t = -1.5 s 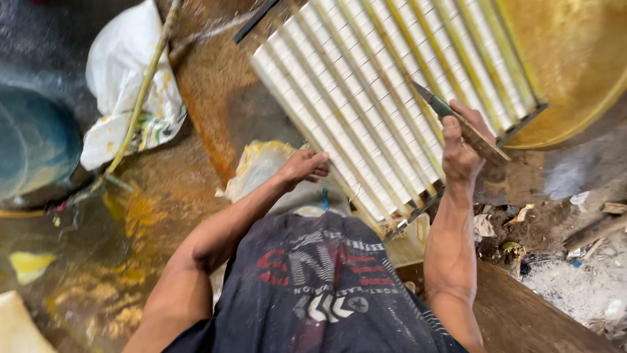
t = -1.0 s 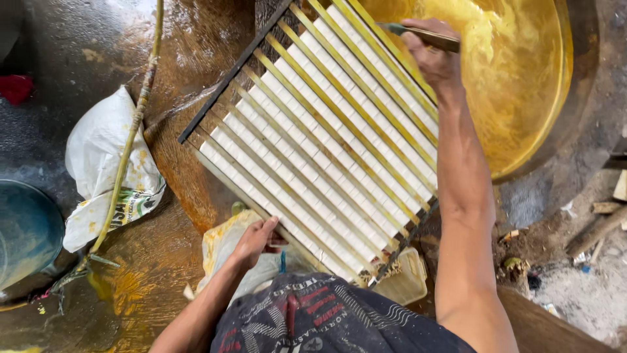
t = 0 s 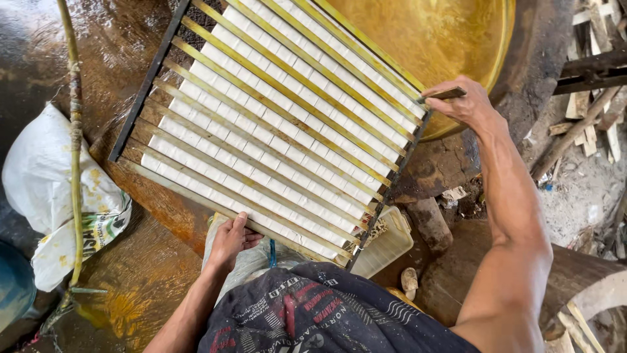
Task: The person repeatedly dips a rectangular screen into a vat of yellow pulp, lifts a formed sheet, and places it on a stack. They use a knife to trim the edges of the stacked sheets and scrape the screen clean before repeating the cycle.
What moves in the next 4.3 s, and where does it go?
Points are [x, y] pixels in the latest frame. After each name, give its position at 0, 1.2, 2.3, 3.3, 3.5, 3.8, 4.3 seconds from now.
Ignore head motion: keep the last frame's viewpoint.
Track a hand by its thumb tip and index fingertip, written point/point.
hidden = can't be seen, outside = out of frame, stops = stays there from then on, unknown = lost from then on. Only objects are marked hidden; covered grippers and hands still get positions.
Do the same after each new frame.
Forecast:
wooden-handled knife: [441, 95] outside outside [227, 17] [286, 56] [429, 150] [222, 42]
left hand: [243, 212]/[254, 221] [242, 209]/[254, 219] [249, 207]/[260, 214] [258, 209]/[265, 215] [259, 210]/[266, 215] [262, 209]/[270, 217] [259, 209]/[265, 217]
right hand: [425, 103]/[422, 98] outside outside [210, 21]/[200, 18] [273, 57]/[266, 56] [408, 147]/[405, 143] [197, 42]/[191, 40]

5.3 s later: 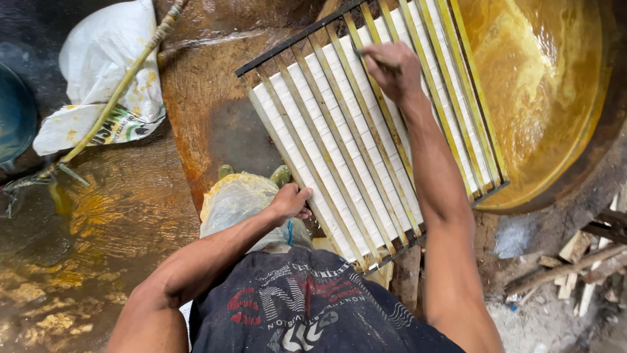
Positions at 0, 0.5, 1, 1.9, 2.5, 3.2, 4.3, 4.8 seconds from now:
wooden-handled knife: [377, 59] [451, 199] [379, 118] [365, 139] [338, 107] [402, 234] [313, 155] [344, 225]
slatted metal cutting screen: [374, 123] [375, 125] [375, 124] [373, 127] [376, 124] [377, 131] [375, 125] [386, 135]
right hand: [358, 45]/[352, 47] [429, 185]/[424, 182] [359, 104]/[357, 104] [346, 126]/[342, 121] [318, 92]/[313, 85] [378, 218]/[375, 215] [298, 139]/[292, 137] [332, 212]/[329, 209]

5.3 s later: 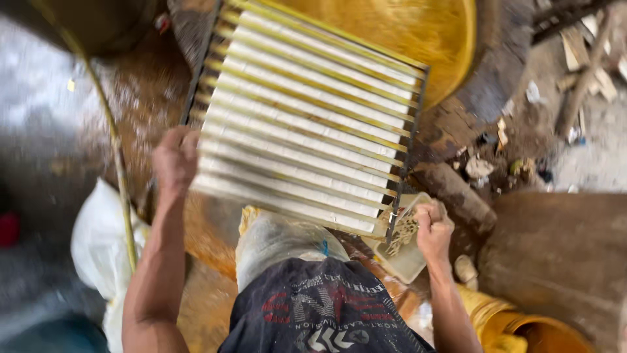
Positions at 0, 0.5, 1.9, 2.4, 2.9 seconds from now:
wooden-handled knife: [423, 211] [409, 218] [451, 192] [425, 147] [425, 147]
slatted metal cutting screen: [306, 118] [297, 117] [417, 189] [401, 179] hidden
left hand: [203, 137]/[193, 131] [181, 93]/[182, 101] [394, 223]/[401, 215] [171, 172]/[180, 169] [201, 167]/[215, 151]
right hand: [419, 209]/[417, 207] [395, 214]/[393, 222] [440, 207]/[444, 197] [403, 180]/[409, 169] [391, 218]/[383, 210]

